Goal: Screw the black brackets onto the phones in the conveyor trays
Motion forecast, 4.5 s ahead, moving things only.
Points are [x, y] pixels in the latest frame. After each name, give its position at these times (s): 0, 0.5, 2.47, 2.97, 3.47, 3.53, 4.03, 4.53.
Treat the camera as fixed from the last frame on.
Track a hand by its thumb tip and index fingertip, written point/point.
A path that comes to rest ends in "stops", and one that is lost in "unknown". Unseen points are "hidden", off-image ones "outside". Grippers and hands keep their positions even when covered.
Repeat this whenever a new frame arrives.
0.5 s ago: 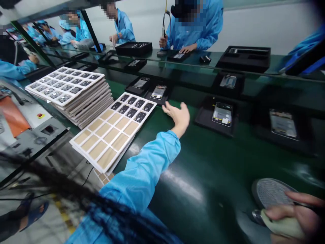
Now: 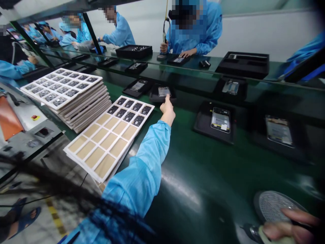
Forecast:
black tray with phone: [164, 93] [209, 122] [215, 177] [215, 177] [215, 177] [215, 177] [210, 176] [195, 221]
black phone bracket: [138, 121] [138, 121] [141, 118] [200, 194] [221, 206] [225, 201] [247, 186] [216, 192]
left hand: [188, 91]/[182, 90] [217, 147]/[210, 141] [141, 118]/[139, 113] [187, 191]/[199, 200] [212, 206]/[216, 213] [209, 202]/[219, 209] [179, 204]/[192, 214] outside

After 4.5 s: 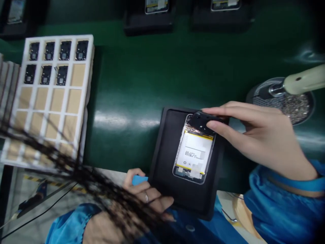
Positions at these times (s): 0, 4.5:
left hand: [167, 211]/[179, 214] [216, 176]/[199, 135]

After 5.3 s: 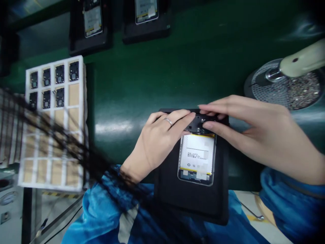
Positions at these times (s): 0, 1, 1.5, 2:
pale green electric screwdriver: [304, 61] [304, 61] outside hidden
left hand: [186, 128]/[193, 116] [201, 140]/[190, 116] [232, 175]/[222, 128] [222, 165]/[214, 124]
right hand: [210, 127]/[201, 109] [217, 134]/[211, 118] unknown

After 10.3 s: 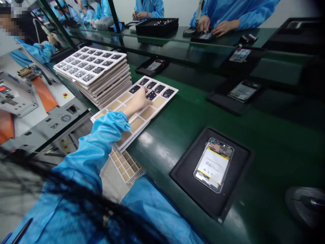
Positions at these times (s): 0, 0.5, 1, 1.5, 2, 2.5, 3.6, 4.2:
black tray with phone: [211, 172] [211, 172] [211, 172] [219, 166] [216, 191] stops
black phone bracket: [151, 96] [195, 138] [221, 176] [262, 171] [227, 173] stops
left hand: [155, 93]/[151, 91] [181, 135]/[185, 140] [223, 180]/[226, 182] [189, 157]/[202, 147] [195, 179]/[199, 169] [216, 191]/[219, 181] [218, 196]/[216, 175] [230, 213]/[223, 175]

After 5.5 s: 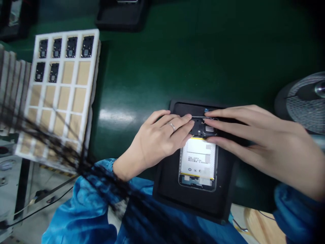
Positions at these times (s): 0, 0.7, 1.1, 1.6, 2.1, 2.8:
black phone bracket: [200, 127] [199, 126] [200, 125] [199, 119] stops
left hand: [188, 132]/[193, 123] [188, 129]/[189, 119] [217, 166]/[214, 131] [227, 170]/[218, 136] [224, 162]/[217, 128] [204, 153]/[226, 124]
right hand: [216, 145]/[206, 122] [215, 140]/[206, 123] [228, 139]/[207, 123] unknown

